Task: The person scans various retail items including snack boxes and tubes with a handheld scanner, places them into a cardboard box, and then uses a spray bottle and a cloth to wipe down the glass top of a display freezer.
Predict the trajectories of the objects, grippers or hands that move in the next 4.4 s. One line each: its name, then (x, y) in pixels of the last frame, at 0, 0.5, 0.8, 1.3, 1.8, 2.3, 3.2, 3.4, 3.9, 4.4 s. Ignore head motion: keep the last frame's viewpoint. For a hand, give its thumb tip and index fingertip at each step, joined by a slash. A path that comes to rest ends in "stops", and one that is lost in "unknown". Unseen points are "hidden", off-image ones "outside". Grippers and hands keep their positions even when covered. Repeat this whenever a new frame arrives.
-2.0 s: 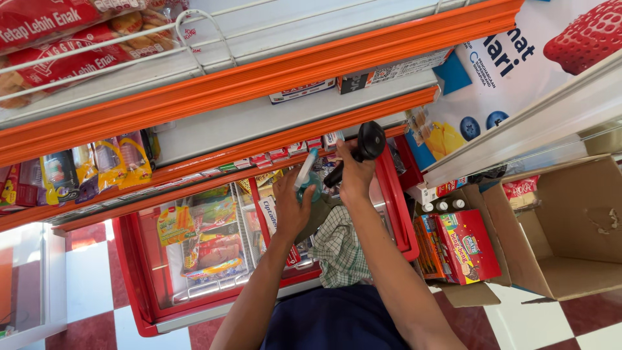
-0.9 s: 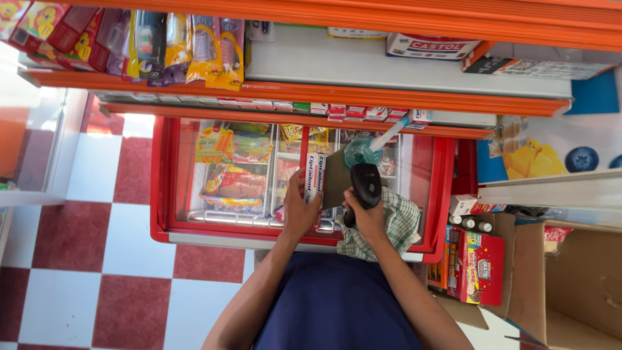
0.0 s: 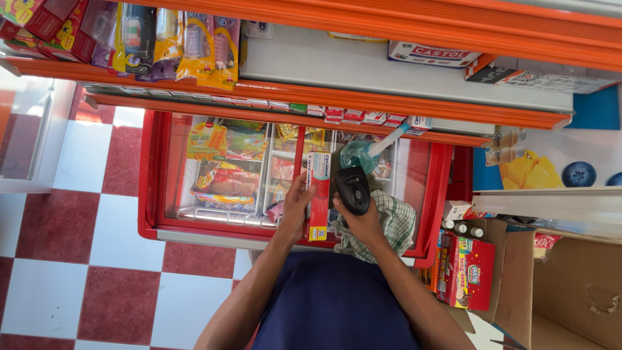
black handheld barcode scanner: (352, 192) (348, 200) (349, 210) (375, 215) (384, 222) (344, 242) (381, 232) (414, 238) (487, 228) (480, 170)
teal spray bottle: (360, 155) (360, 155) (360, 155) (360, 155) (360, 155) (360, 155) (360, 155) (360, 155) (382, 154) (381, 144)
red and white Ciptadent toothpaste box: (318, 196) (316, 191) (308, 186) (318, 193) (319, 199) (296, 178) (338, 195) (380, 192) (433, 167) (423, 150)
left hand: (314, 185)/(317, 171) (309, 181)/(318, 174) (299, 181)/(307, 176) (310, 195)/(313, 184) (318, 200)/(317, 182) (306, 185)/(302, 179) (347, 212)/(346, 195) (386, 220)/(390, 203) (416, 172)/(419, 152) (395, 148)/(412, 127)
right hand: (334, 202)/(336, 196) (329, 209)/(333, 198) (325, 222)/(333, 206) (361, 213)/(364, 204) (359, 218)/(368, 207) (333, 258)/(337, 244) (361, 234)/(365, 218) (398, 233)/(397, 218) (452, 216)/(459, 207) (440, 173)/(449, 165)

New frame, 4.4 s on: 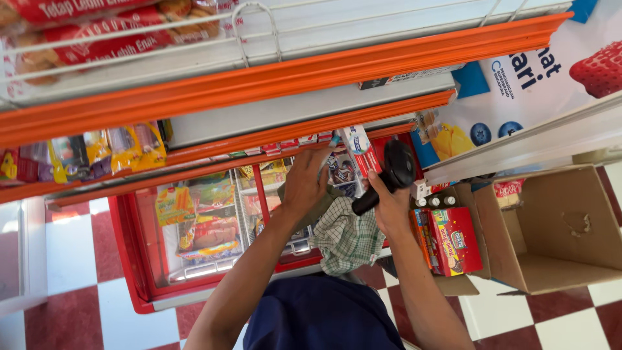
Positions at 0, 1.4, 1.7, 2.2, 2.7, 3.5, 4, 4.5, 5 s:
black handheld barcode scanner: (394, 169) (346, 220) (356, 221) (361, 200) (368, 209) (368, 209) (368, 209) (368, 209) (364, 197)
teal spray bottle: (325, 160) (300, 177) (298, 208) (312, 225) (322, 204) (321, 214) (329, 199) (327, 202) (317, 204)
red and white Ciptadent toothpaste box: (363, 154) (358, 133) (358, 133) (358, 133) (355, 126) (357, 121) (368, 135) (353, 133) (352, 126)
left hand: (326, 168)/(331, 146) (306, 179)/(302, 167) (311, 198)/(313, 175) (337, 202)/(332, 182) (341, 202)/(332, 183) (347, 193)/(341, 179) (353, 178)/(341, 141) (352, 178)/(342, 144) (328, 188)/(324, 179)
right hand: (374, 175)/(381, 164) (333, 231)/(353, 220) (345, 235)/(356, 223) (352, 215)/(369, 198) (366, 130)/(364, 133) (369, 127)/(371, 129) (379, 152)/(386, 148) (351, 148)/(361, 139) (359, 209)/(382, 190)

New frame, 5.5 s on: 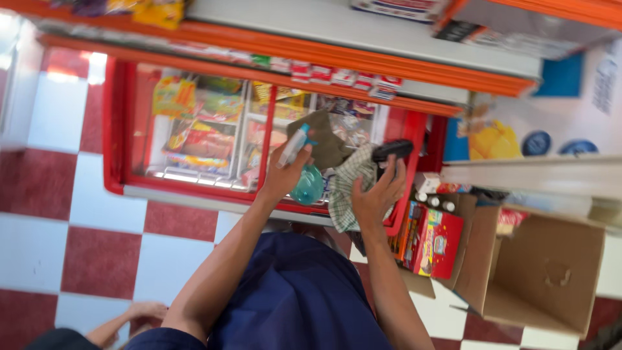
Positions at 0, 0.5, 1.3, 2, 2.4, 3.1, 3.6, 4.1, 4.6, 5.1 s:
teal spray bottle: (304, 173) (236, 194) (154, 170) (112, 165) (99, 169) (90, 170) (92, 173) (87, 173) (103, 172) (119, 171)
olive green cloth: (324, 139) (264, 132) (139, 106) (102, 78) (52, 99) (27, 90) (51, 77) (58, 79) (67, 108) (65, 100)
green and white checkered towel: (350, 187) (364, 186) stops
left hand: (311, 148)/(312, 135) (240, 158)/(241, 156) (154, 125)/(154, 126) (114, 129)/(101, 105) (103, 135)/(76, 102) (97, 134)/(86, 104) (99, 135)/(91, 104) (93, 132)/(87, 105) (109, 136)/(84, 103) (120, 137)/(90, 108)
right hand: (361, 178)/(396, 159) (305, 146)/(307, 141) (219, 130)/(227, 133) (188, 116)/(191, 86) (146, 159)/(138, 137) (130, 146)/(121, 125) (135, 113)/(128, 87) (164, 119)/(149, 96) (181, 144)/(155, 127) (162, 147)/(146, 130)

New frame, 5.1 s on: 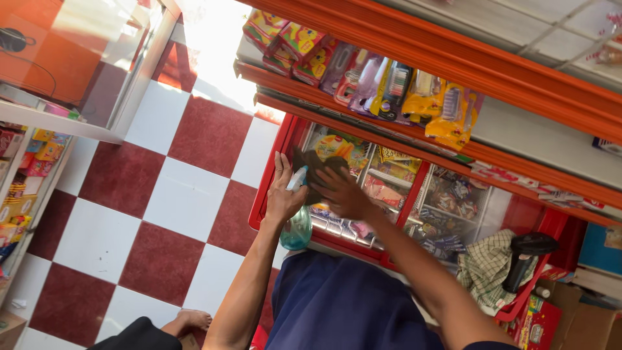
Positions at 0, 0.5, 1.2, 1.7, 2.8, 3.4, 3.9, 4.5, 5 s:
teal spray bottle: (296, 220) (325, 223) (325, 224) (330, 227) (349, 240) (333, 229) stops
olive green cloth: (317, 171) (363, 167) (377, 166) (392, 163) (441, 206) (394, 183) (408, 172) (405, 177) (400, 186)
left hand: (304, 188)/(281, 154) (341, 193)/(329, 161) (342, 192)/(337, 164) (345, 198)/(343, 179) (367, 206)/(362, 203) (348, 199)/(344, 175) stops
right hand: (324, 198)/(316, 180) (356, 203)/(359, 178) (367, 198)/(372, 172) (391, 187)/(396, 160) (435, 223)/(452, 208) (365, 196)/(388, 175) (384, 191)/(395, 166) (381, 201)/(401, 174) (377, 215)/(397, 186)

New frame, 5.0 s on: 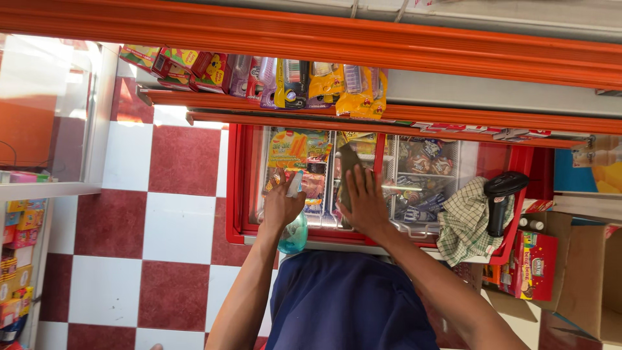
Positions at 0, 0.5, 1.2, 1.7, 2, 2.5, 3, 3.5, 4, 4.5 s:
teal spray bottle: (293, 226) (289, 223) (274, 223) (271, 220) (270, 220) (269, 223) (257, 242) stops
olive green cloth: (350, 170) (300, 166) (303, 161) (306, 144) (284, 166) (301, 192) (276, 147) (274, 143) (258, 190) (279, 172)
left hand: (301, 194)/(293, 174) (296, 189)/(284, 172) (267, 193)/(261, 188) (260, 192)/(257, 191) (258, 190)/(256, 190) (257, 190)/(252, 183) (248, 205)/(231, 190) (255, 209)/(229, 188) stops
right hand: (335, 204)/(347, 171) (303, 195)/(301, 167) (306, 192)/(306, 165) (290, 169)/(291, 140) (292, 200)/(285, 172) (319, 222)/(302, 197) (278, 174)/(273, 149) (286, 166)/(268, 151) (277, 211)/(255, 196) (299, 188)/(279, 173)

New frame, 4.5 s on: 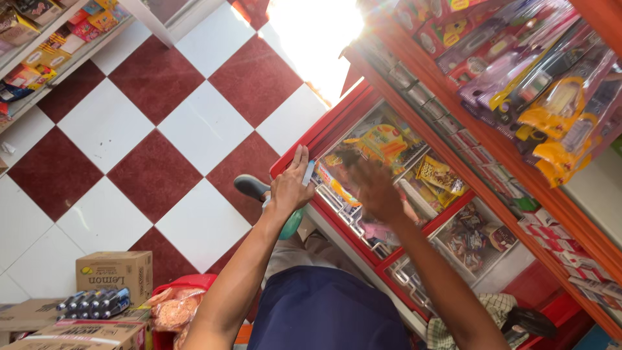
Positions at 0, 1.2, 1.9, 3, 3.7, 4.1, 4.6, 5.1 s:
olive green cloth: (354, 163) (338, 145) (330, 183) (369, 129) (362, 141) (323, 173) (374, 144) (342, 139)
left hand: (310, 184)/(304, 144) (309, 182)/(303, 143) (308, 183)/(303, 144) (311, 183)/(304, 146) (308, 185)/(302, 142) (306, 183)/(303, 142) (314, 190)/(313, 187) (294, 189)/(292, 164)
right hand: (359, 191)/(354, 165) (331, 167)/(336, 140) (336, 216)/(326, 193) (353, 158)/(360, 133) (359, 173)/(356, 149) (322, 192)/(315, 170) (375, 172)/(372, 150) (335, 163)/(346, 133)

